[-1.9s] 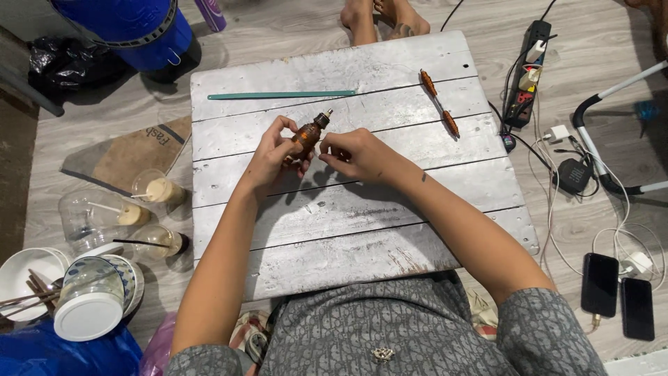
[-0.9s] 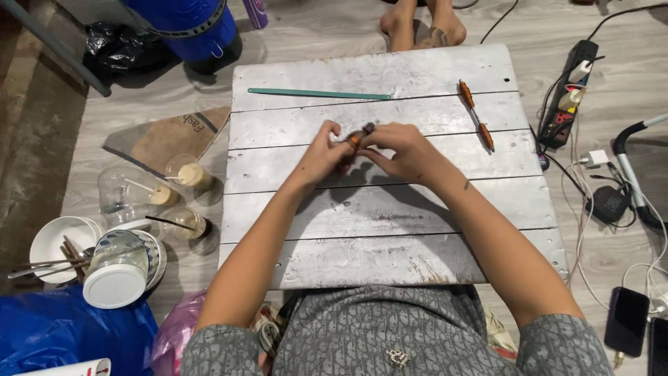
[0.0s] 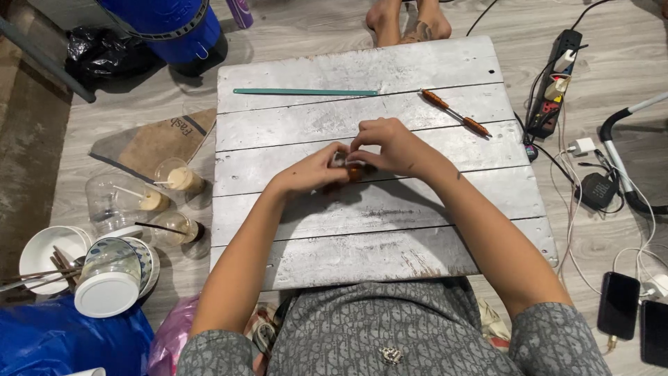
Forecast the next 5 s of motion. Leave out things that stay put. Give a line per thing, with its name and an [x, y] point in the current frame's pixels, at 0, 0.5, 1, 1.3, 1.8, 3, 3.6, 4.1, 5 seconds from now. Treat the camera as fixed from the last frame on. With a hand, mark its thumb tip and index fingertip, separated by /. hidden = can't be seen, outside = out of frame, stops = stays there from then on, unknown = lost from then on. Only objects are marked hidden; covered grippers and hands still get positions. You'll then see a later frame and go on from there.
copper-wound motor armature: [353, 170] [335, 130] [340, 120] [331, 114] [318, 108] [330, 118] [341, 143] [359, 161] [337, 109]
left hand: [348, 177]/[352, 157] [340, 125]/[342, 139] [350, 111]/[350, 126] [335, 104]/[341, 114] [324, 95]/[328, 110] [331, 106]/[348, 109] [337, 130]/[350, 111] [356, 155]/[360, 143] [327, 102]/[346, 105]
right hand: [353, 161]/[354, 152] [346, 159]/[350, 154] [274, 365]/[274, 336] [347, 182]/[334, 171] [344, 224]/[338, 217] [352, 128]/[359, 124] [367, 132]/[370, 131] [366, 128]/[367, 123] [367, 124]/[361, 117]

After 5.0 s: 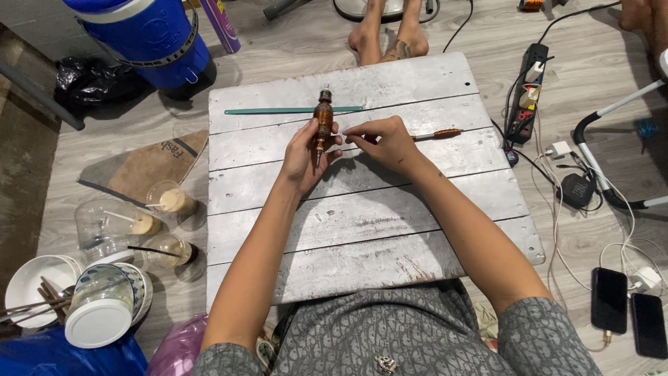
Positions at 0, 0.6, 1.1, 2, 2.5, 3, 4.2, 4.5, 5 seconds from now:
copper-wound motor armature: [323, 125] [321, 123] [334, 136] [336, 149] [327, 138] [279, 116] [229, 112] [298, 123] [311, 134]
thin rod with copper wire wound on both ends: [423, 138] [423, 138] [423, 138] [423, 138] [423, 138] [414, 135] [408, 110] [425, 125] [425, 125]
left hand: [313, 119]/[330, 121] [313, 121]/[328, 123] [331, 137]/[342, 132] [343, 151]/[349, 149] [332, 135]/[338, 138] [282, 109]/[290, 114] [227, 102]/[237, 113] [303, 118]/[308, 126] [323, 140]/[320, 128]
right hand: [352, 138]/[346, 131] [349, 132]/[354, 129] [352, 147]/[355, 147] [347, 149]/[351, 143] [344, 156]/[349, 149] [380, 140]/[380, 131] [380, 112]/[396, 96] [336, 145]/[336, 126] [331, 153]/[322, 162]

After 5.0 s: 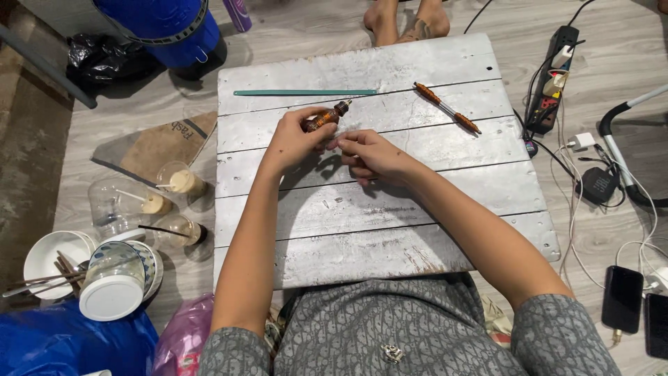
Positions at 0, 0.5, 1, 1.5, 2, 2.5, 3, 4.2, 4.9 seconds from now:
copper-wound motor armature: [322, 120] [325, 122] [347, 169] [331, 129] [333, 139] [344, 159] [326, 121] [328, 120] [332, 134]
left hand: [334, 127]/[331, 114] [314, 118]/[308, 108] [339, 162]/[339, 143] [324, 124]/[315, 112] [323, 136]/[320, 117] [343, 151]/[342, 139] [318, 120]/[313, 104] [332, 124]/[334, 119] [342, 147]/[339, 131]
right hand: [342, 140]/[333, 149] [344, 144]/[345, 162] [358, 138]/[358, 138] [347, 144]/[350, 141] [353, 142]/[349, 139] [352, 148]/[349, 143] [345, 144]/[351, 140] [347, 137]/[350, 136] [344, 146]/[344, 137]

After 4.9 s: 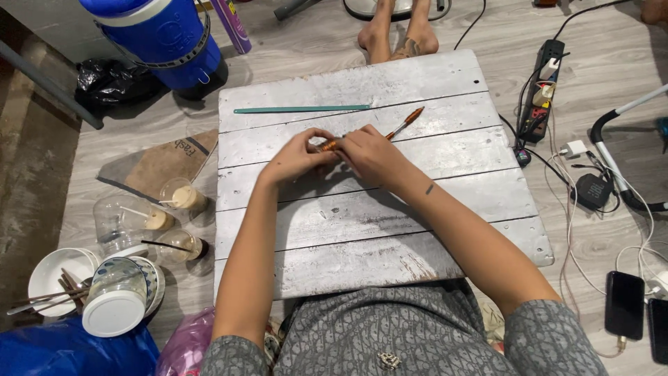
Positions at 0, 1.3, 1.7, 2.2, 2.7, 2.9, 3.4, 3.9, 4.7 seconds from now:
copper-wound motor armature: [328, 146] [205, 119] [198, 128] [247, 114] [314, 128] [322, 154] [349, 169] [328, 132] [324, 128]
thin rod with copper wire wound on both ends: [400, 127] [417, 116] [448, 113] [458, 118] stops
left hand: [337, 158]/[334, 142] [205, 112]/[214, 118] [197, 121]/[207, 128] [249, 111]/[257, 111] [320, 137]/[325, 132] [322, 156]/[334, 146] [359, 177]/[345, 146] [336, 135]/[338, 136] [335, 131]/[336, 133]
right hand: [339, 156]/[339, 149] [411, 119]/[401, 113] [451, 111]/[447, 107] [391, 125]/[374, 107] [339, 155]/[341, 158] [350, 158]/[352, 163] [354, 159]/[353, 154] [349, 166]/[349, 153] unknown

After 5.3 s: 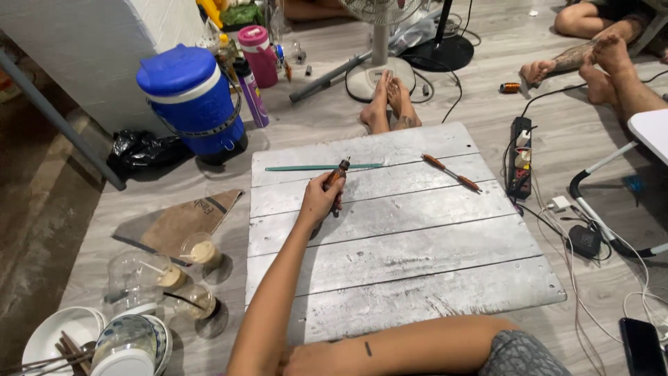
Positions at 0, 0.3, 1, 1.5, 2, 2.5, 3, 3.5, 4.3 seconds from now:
copper-wound motor armature: [334, 180] [335, 182] [305, 177] [253, 174] [296, 173] [342, 182] [338, 184] [342, 187] [351, 191]
thin rod with copper wire wound on both ends: [451, 173] [451, 173] [457, 170] [463, 166] [474, 160] [485, 142] stops
left hand: [345, 179]/[345, 182] [346, 181]/[346, 182] [312, 172]/[315, 180] [260, 166]/[264, 174] [308, 170]/[307, 168] [345, 180]/[351, 180] [332, 179]/[348, 177] [337, 182]/[330, 164] [350, 186]/[357, 183]

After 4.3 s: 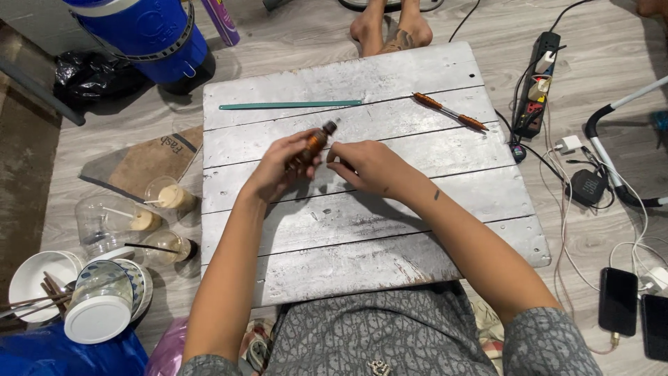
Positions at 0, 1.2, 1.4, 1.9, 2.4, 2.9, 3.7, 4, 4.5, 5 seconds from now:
copper-wound motor armature: [311, 146] [325, 165] [325, 165] [310, 133] [326, 156] [319, 144] [324, 153] [313, 140] [333, 163] [332, 154]
left hand: [307, 142]/[319, 135] [327, 184]/[339, 157] [329, 185]/[334, 155] [320, 148]/[311, 124] [334, 174]/[335, 150] [331, 161]/[323, 135] [333, 174]/[330, 148] [320, 156]/[316, 131] [339, 184]/[339, 155] [334, 171]/[336, 151]
right hand: [331, 169]/[334, 159] [352, 141]/[342, 138] [350, 140]/[338, 135] [325, 180]/[322, 174] [361, 135]/[352, 129] [328, 186]/[323, 182] [335, 185]/[334, 183] [337, 181]/[334, 177] [340, 171]/[333, 164] [363, 156]/[353, 151]

